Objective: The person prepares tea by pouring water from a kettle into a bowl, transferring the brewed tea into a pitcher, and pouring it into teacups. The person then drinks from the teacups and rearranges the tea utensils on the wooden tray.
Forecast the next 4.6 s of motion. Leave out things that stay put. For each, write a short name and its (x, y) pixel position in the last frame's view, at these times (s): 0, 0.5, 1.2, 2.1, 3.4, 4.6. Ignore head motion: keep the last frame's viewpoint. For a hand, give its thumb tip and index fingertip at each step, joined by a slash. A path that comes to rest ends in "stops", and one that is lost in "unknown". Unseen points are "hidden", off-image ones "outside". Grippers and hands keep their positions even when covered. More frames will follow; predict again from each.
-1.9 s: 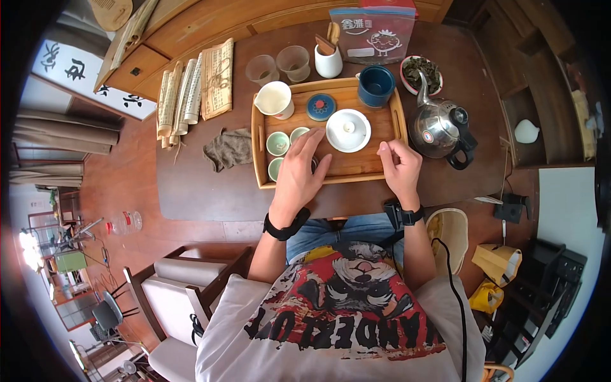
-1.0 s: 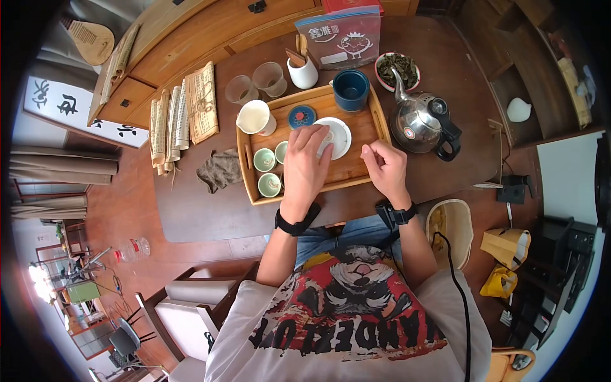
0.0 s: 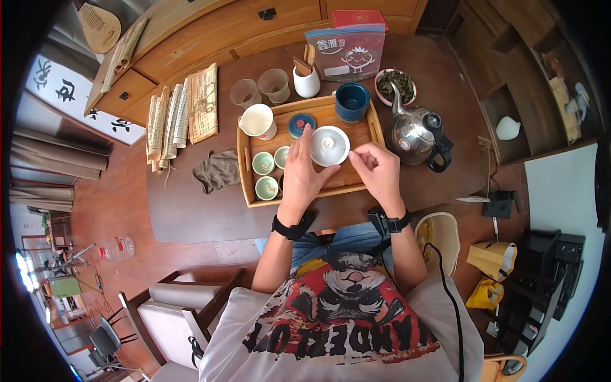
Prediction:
white gaiwan lid: (328, 145) (327, 144) (340, 139) (329, 145) stops
left hand: (335, 166)/(308, 126) (331, 167)/(307, 126) (333, 173)/(297, 131) (334, 166)/(305, 126) (335, 162)/(311, 121) (330, 151)/(309, 121)
right hand: (352, 153)/(356, 156) (324, 150)/(329, 136) (344, 142)/(348, 128) (324, 151)/(326, 137) (325, 151)/(328, 137) (327, 166)/(325, 142)

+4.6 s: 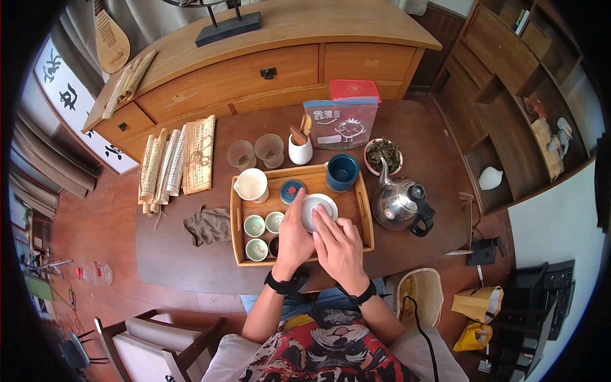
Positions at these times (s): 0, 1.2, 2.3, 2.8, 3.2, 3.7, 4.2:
white gaiwan bowl: (319, 213) (329, 166) (336, 168) (337, 168) hidden hidden hidden
white gaiwan lid: (318, 211) (331, 164) (342, 164) (343, 168) hidden hidden hidden
left hand: (320, 219)/(301, 190) (325, 180)/(323, 131) (327, 184)/(341, 132) (325, 174)/(346, 131) (328, 166)/(355, 135) (338, 153)/(367, 135) (349, 152)/(379, 128)
right hand: (316, 234)/(316, 212) (316, 193)/(336, 162) (349, 198)/(363, 157) (358, 193)/(366, 154) (361, 198)/(371, 159) (364, 197)/(369, 160) (367, 196)/(375, 157)

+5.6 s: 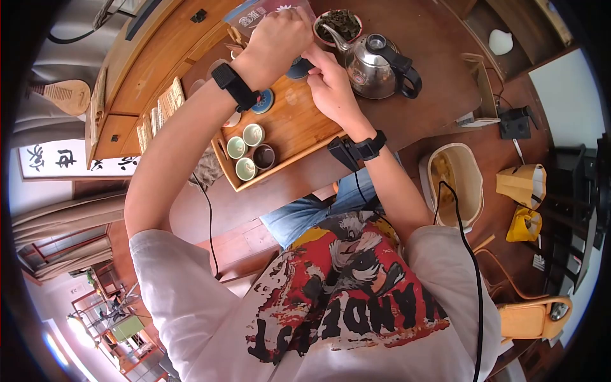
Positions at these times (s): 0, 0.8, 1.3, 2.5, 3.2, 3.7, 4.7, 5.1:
white gaiwan bowl: hidden (263, 36) (259, 35) (264, 98) (289, 112) (282, 117) (285, 112) (285, 112)
white gaiwan lid: hidden hidden hidden (263, 93) (285, 109) (286, 107) (292, 105) (287, 111)
left hand: (273, 42)/(298, 9) (291, 40)/(300, 10) (288, 38)/(295, 12) (283, 105)/(243, 73) (303, 120)/(261, 96) (302, 122)/(259, 97) (304, 111)/(265, 85) (296, 125)/(256, 102)
right hand: (312, 74)/(302, 35) (314, 81)/(307, 42) (310, 80)/(302, 38) (284, 97)/(263, 76) (287, 115)/(275, 95) (294, 107)/(291, 97) (310, 94)/(302, 88) (313, 95)/(301, 89)

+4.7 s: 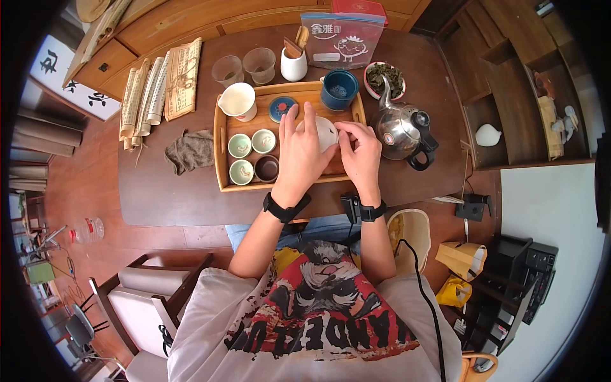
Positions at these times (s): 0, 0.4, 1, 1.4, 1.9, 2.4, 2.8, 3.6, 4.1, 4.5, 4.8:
white gaiwan bowl: (318, 138) (318, 138) (318, 139) (336, 143) (349, 146) (344, 148) stops
white gaiwan lid: (322, 134) (315, 137) (319, 137) (337, 142) (349, 145) (344, 147) stops
blue lid with red knob: (283, 109) (283, 109) (283, 109) (283, 109) (283, 109) (283, 109) (288, 109) (293, 108) (341, 84) stops
left hand: (327, 144)/(309, 102) (315, 153)/(291, 114) (326, 159)/(302, 110) (340, 161)/(322, 109) (353, 163)/(336, 113) (345, 167)/(325, 119) (285, 118)/(285, 102) (287, 111)/(285, 107) (331, 87)/(330, 81) (340, 83)/(338, 77) (342, 85)/(339, 77)
right hand: (343, 131)/(338, 123) (345, 134)/(338, 124) (347, 134)/(338, 123) (359, 137)/(351, 123) (363, 142)/(363, 124) (354, 136)/(361, 119) (340, 139)/(343, 121) (300, 141)/(302, 112) (346, 123)/(356, 90) (355, 116)/(365, 85) (357, 116)/(366, 85)

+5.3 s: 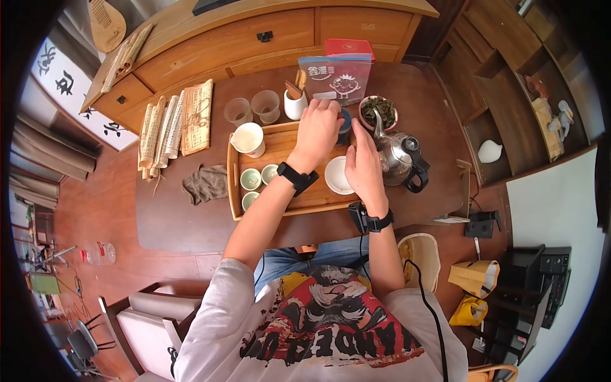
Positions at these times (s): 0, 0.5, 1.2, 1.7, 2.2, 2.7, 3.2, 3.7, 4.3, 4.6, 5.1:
blue lid with red knob: (342, 120) (339, 119) (339, 119) (339, 119) (339, 119) (342, 121) (340, 120) (334, 109) (316, 120) (310, 122) (306, 121)
blue ceramic teapot: (344, 132) (344, 132) (344, 132) (344, 132) (344, 130) (345, 128) (341, 127) (337, 119) (325, 129) (323, 128) (321, 125)
white tea pitcher: (248, 139) (249, 139) (290, 135) (292, 136) (289, 142) stops
left hand: (339, 121)/(335, 115) (260, 152)/(236, 120) (297, 147)/(277, 110) (298, 150)/(279, 114) (333, 125)/(342, 108) (335, 134)/(342, 116) (337, 136)/(340, 108) (333, 130)/(337, 99) (292, 133)/(311, 115) (284, 139)/(299, 113) (278, 141)/(296, 117)
right hand: (352, 148)/(357, 119) (285, 163)/(284, 134) (305, 158)/(312, 133) (336, 157)/(346, 132) (333, 144)/(356, 115) (328, 140)/(340, 115) (326, 141)/(339, 114) (321, 137)/(336, 98) (315, 149)/(324, 110) (316, 149)/(323, 112) (320, 147)/(322, 112)

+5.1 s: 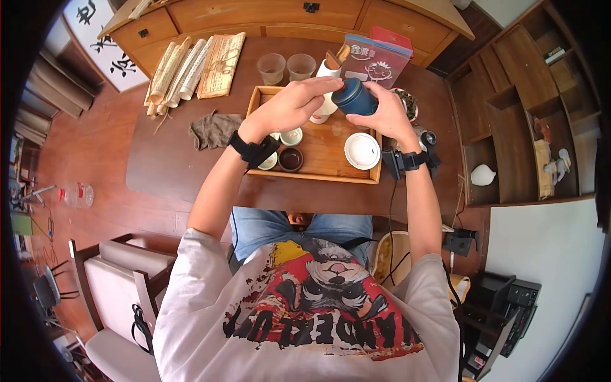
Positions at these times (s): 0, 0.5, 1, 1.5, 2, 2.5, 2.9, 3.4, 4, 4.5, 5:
blue lid with red knob: (346, 90) (341, 86) (342, 82) (341, 85) (340, 82) (338, 81) (336, 83) (332, 80) (327, 78) (323, 73) (319, 78)
blue ceramic teapot: (356, 98) (354, 94) (357, 90) (354, 91) (355, 88) (354, 86) (352, 86) (350, 82) (347, 79) (345, 74) (341, 79)
left hand: (318, 99)/(340, 82) (319, 96)/(336, 80) (319, 95)/(337, 70) (320, 97)/(334, 75) (320, 95)/(333, 73) (318, 94)/(329, 72) (316, 100)/(327, 76) (314, 100)/(323, 77) (310, 101)/(322, 76) (308, 94)/(314, 68) (306, 94)/(311, 74)
right hand: (351, 118)/(359, 88) (349, 114)/(357, 83) (351, 110)/(361, 79) (350, 111)/(357, 79) (351, 108)/(360, 76) (351, 106)/(358, 73) (350, 108)/(356, 74) (351, 104)/(352, 74) (347, 99)/(347, 67) (343, 95)/(345, 60) (341, 99)/(343, 68)

